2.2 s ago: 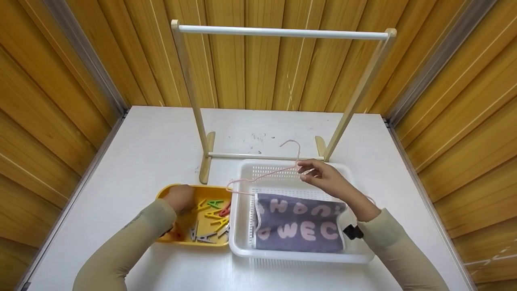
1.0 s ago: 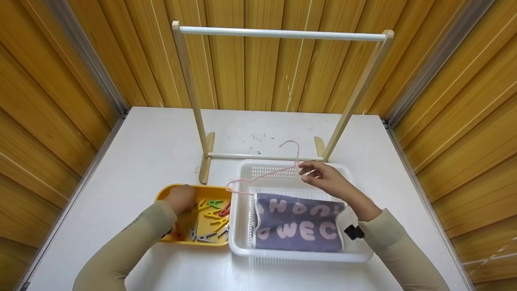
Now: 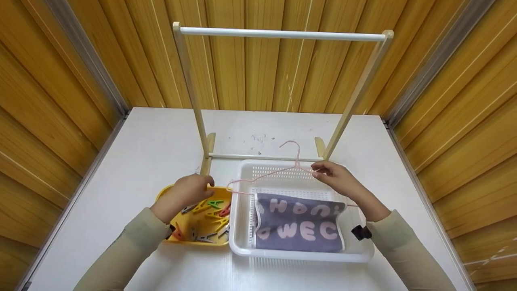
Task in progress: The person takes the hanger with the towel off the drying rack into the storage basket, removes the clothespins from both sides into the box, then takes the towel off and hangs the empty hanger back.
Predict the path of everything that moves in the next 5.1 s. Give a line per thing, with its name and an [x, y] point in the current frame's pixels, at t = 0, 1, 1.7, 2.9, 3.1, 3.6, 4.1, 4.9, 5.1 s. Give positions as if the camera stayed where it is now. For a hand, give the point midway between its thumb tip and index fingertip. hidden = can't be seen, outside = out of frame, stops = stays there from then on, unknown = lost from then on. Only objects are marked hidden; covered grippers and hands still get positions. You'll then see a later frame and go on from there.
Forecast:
pink wire hanger: [296, 167] [298, 167] [305, 160] [318, 140] [319, 138] [316, 136] [313, 139] [310, 143] [309, 144]
purple towel with pink letters: [299, 223] [299, 223] [299, 221] [308, 202] [308, 200] [308, 195] [305, 195] [301, 192] [300, 194]
left hand: [218, 193] [257, 187] [257, 189] [285, 182] [294, 179] [296, 171] [293, 168] [300, 164] [300, 161]
right hand: [317, 173] [316, 178] [324, 175] [340, 157] [340, 156] [338, 153] [334, 155] [329, 161] [328, 161]

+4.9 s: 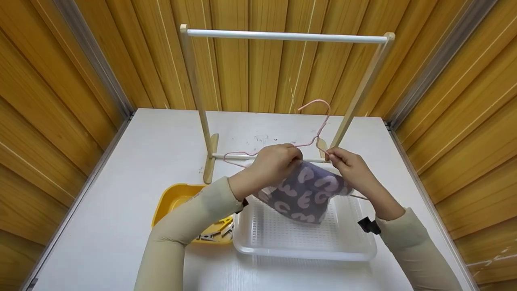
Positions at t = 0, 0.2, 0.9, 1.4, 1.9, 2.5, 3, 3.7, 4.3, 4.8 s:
pink wire hanger: [313, 143] [312, 144] [310, 146] [316, 147] [323, 154] [338, 142] [339, 137] [339, 139] stops
purple towel with pink letters: [304, 191] [303, 192] [298, 185] [296, 182] [291, 193] [282, 192] [284, 201] [283, 214] [285, 220] [284, 222]
left hand: [303, 163] [303, 161] [304, 153] [297, 147] [292, 145] [282, 153] [284, 168] [290, 188] [294, 211] [295, 232]
right hand: [331, 160] [330, 161] [325, 165] [331, 166] [338, 169] [357, 159] [359, 155] [358, 156] [356, 158] [354, 158]

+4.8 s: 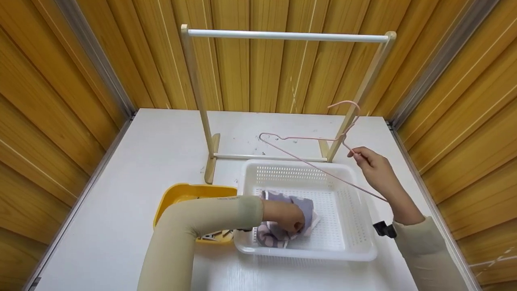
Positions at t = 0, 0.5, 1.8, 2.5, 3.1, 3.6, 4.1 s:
pink wire hanger: [337, 141] [336, 140] [357, 101] [357, 67] [357, 76] [353, 79] hidden
left hand: [296, 232] [297, 238] [269, 181] [235, 174] stops
right hand: [355, 158] [355, 156] [375, 121] [376, 89] [374, 96] [371, 99] unknown

